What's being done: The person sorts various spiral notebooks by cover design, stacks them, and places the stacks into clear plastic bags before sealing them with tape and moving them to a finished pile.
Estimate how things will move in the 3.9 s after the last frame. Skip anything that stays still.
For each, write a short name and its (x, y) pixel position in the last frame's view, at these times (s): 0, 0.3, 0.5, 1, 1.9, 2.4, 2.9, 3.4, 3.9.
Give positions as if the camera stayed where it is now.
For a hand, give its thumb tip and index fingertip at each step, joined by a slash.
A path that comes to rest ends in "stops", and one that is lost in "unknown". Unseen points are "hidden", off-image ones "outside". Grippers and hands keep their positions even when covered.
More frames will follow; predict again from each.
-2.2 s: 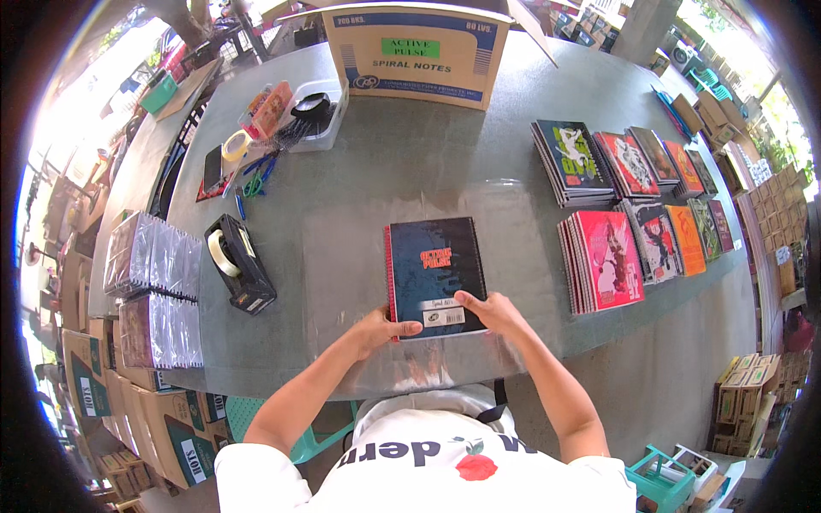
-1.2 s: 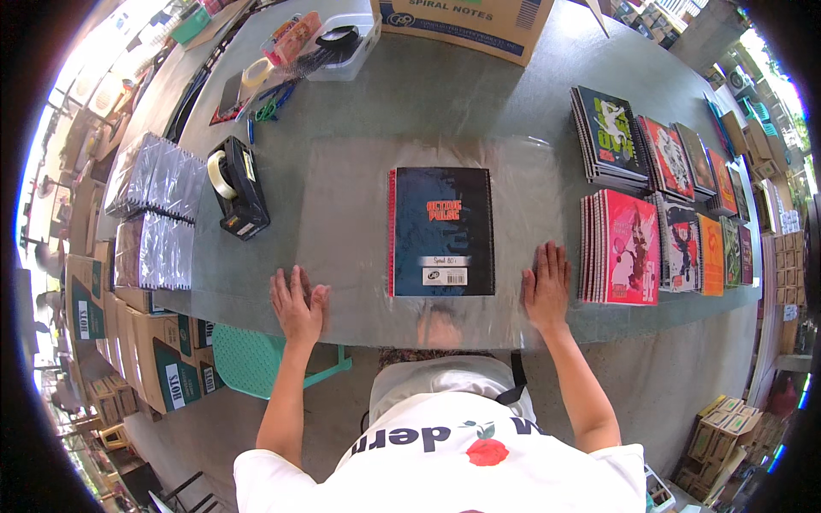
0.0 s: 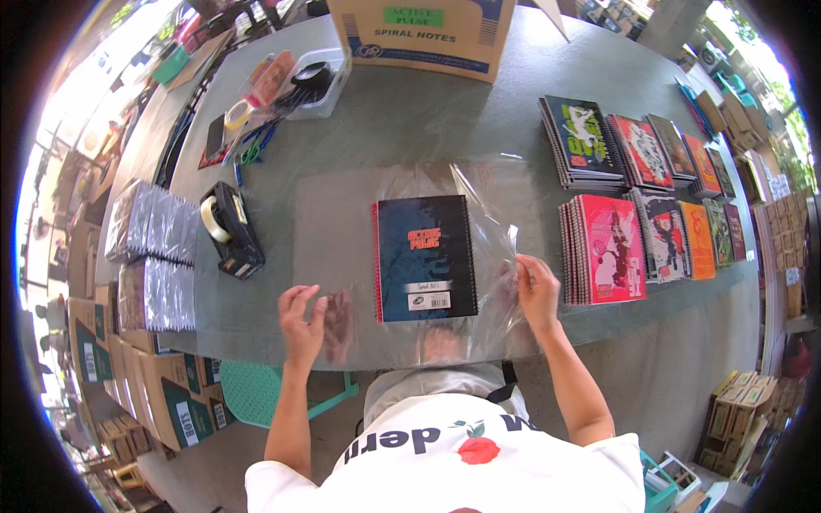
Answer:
clear plastic wrapping sheet: (421, 260) (425, 258) (407, 256) (396, 247) (389, 249) (394, 264) (394, 266) (416, 262) (419, 256)
left hand: (322, 304)/(315, 290) (359, 254)/(347, 231) (400, 228)/(369, 194) (436, 233)/(412, 183) (351, 204)/(352, 191) (349, 262)/(341, 252) (331, 273)/(336, 286) (426, 278)/(417, 276) (431, 282)/(423, 274)
right hand: (518, 270)/(519, 256) (519, 255)/(508, 265) (460, 267)/(474, 270) (418, 289)/(424, 281) (419, 286)/(423, 249) (425, 277)/(416, 236) (433, 298)/(416, 231) (430, 280)/(410, 220) (387, 146)/(383, 145)

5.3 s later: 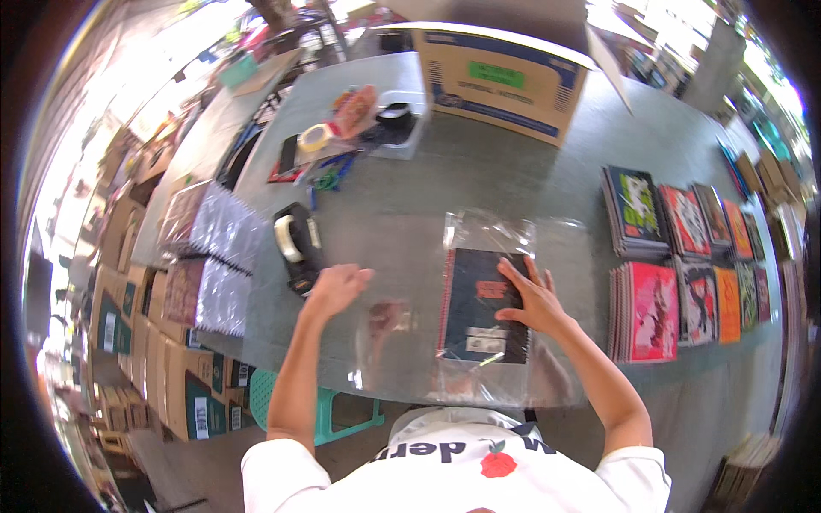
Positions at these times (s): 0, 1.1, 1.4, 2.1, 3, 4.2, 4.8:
stack of spiral notebooks: (484, 305) (497, 281) (472, 304) (499, 294) (495, 295) (499, 298) (490, 303)
clear plastic wrapping sheet: (484, 305) (502, 274) (472, 304) (498, 296) (494, 297) (504, 279) (490, 303)
left hand: (366, 282)/(356, 286) (483, 306)/(497, 253) (392, 318)/(400, 248) (458, 322)/(441, 275) (416, 319)/(418, 274) (476, 284)/(485, 261) (431, 323)/(439, 304)
right hand: (496, 320)/(504, 262) (514, 317)/(535, 286) (488, 345)/(511, 293) (512, 337)/(558, 304) (509, 339)/(521, 312) (527, 296)/(535, 265) (505, 330)/(505, 312)

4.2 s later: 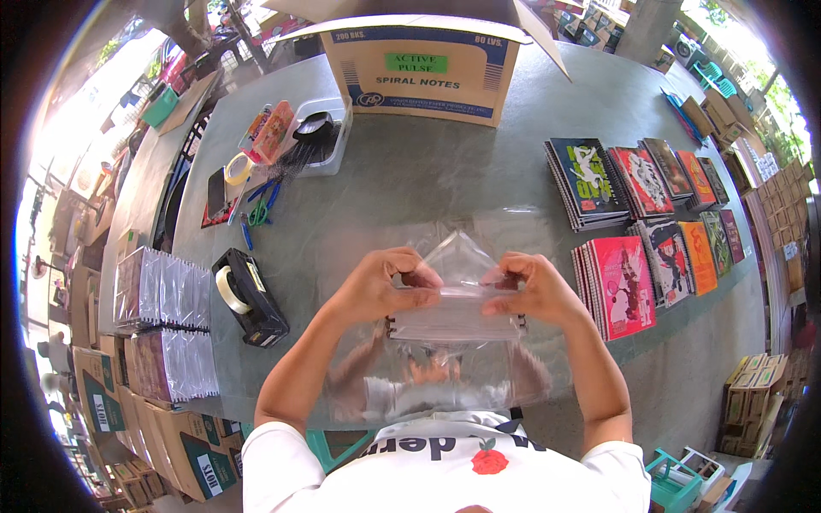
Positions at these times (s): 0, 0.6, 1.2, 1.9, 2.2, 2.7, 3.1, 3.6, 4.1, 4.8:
stack of spiral notebooks: (455, 315) (448, 320) (444, 323) (446, 309) (467, 323) (452, 318) (463, 353) (463, 353) (463, 353) (457, 326)
clear plastic wrapping sheet: (457, 295) (447, 322) (439, 329) (445, 314) (465, 337) (447, 310) (465, 358) (442, 347) (481, 362) (466, 346)
left hand: (427, 308)/(432, 279) (392, 351)/(395, 334) (261, 336)/(269, 342) (450, 338)/(443, 341) (546, 373)/(548, 366) (411, 337)/(401, 287) (393, 371)/(386, 336) (434, 416)/(450, 401) (440, 405)/(462, 381) (430, 294)/(451, 239)
right hand: (485, 309)/(487, 273) (469, 345)/(465, 329) (483, 334)/(472, 322) (465, 338)/(464, 312) (420, 336)/(395, 285) (480, 330)/(485, 281) (577, 271)/(538, 251) (425, 263)/(412, 268) (520, 369)/(520, 364) (500, 348)/(516, 324)

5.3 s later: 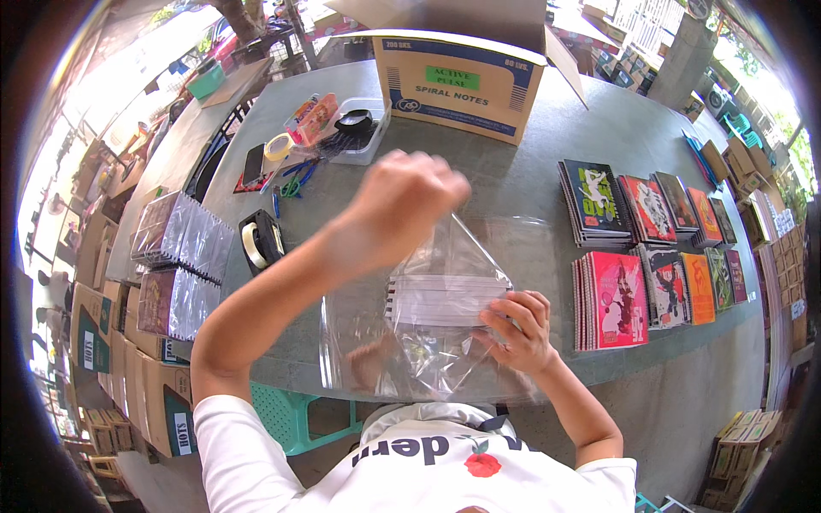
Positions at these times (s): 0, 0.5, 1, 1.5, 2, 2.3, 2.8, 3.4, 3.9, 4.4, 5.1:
stack of spiral notebooks: (449, 303) (454, 318) (449, 304) (439, 301) (452, 296) (456, 306) (444, 308) (429, 313) (442, 305) (437, 301) (192, 307)
clear plastic wrapping sheet: (449, 298) (452, 327) (449, 301) (439, 298) (452, 288) (456, 303) (445, 308) (431, 312) (443, 305) (437, 300) (194, 308)
left hand: (430, 247)/(459, 214) (447, 306)/(442, 304) (422, 253)/(423, 242) (425, 325)/(424, 301) (433, 295)/(435, 263) (432, 318)/(444, 294) (433, 347)/(439, 342) (267, 258)/(270, 270) (310, 315)/(313, 319) (432, 329)/(423, 339) (177, 362)/(157, 338)
right hand: (482, 333)/(485, 312) (480, 336)/(463, 315) (466, 334)/(457, 319) (467, 329)/(469, 313) (474, 291)/(486, 260) (473, 317)/(463, 290) (459, 330)/(434, 302) (473, 328)/(441, 310) (472, 322)/(437, 304) (457, 324)/(435, 294) (424, 338)/(387, 306)

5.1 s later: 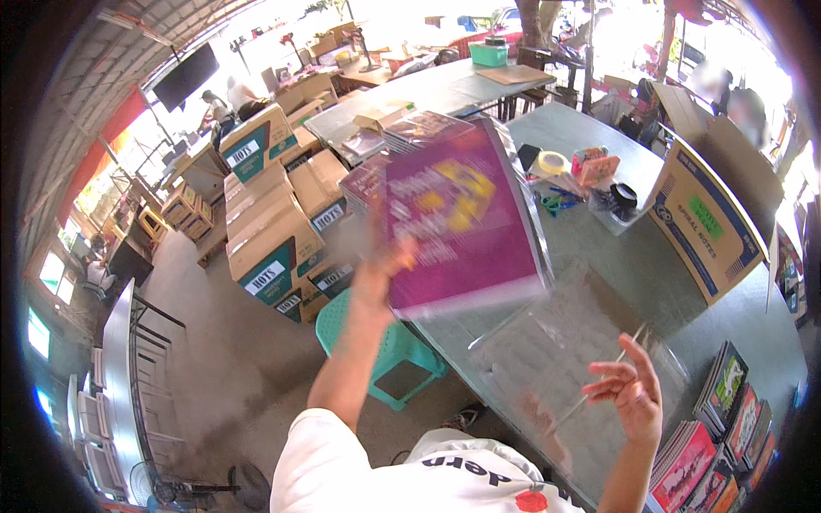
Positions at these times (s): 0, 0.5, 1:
stack of spiral notebooks: (459, 221) (396, 167) (377, 171)
clear plastic wrapping sheet: (462, 223) (398, 169) (379, 174)
left hand: (411, 245)/(390, 209) (369, 173)/(346, 168) (354, 176)/(350, 182)
right hand: (632, 388)/(609, 349) (551, 388)/(548, 366) outside

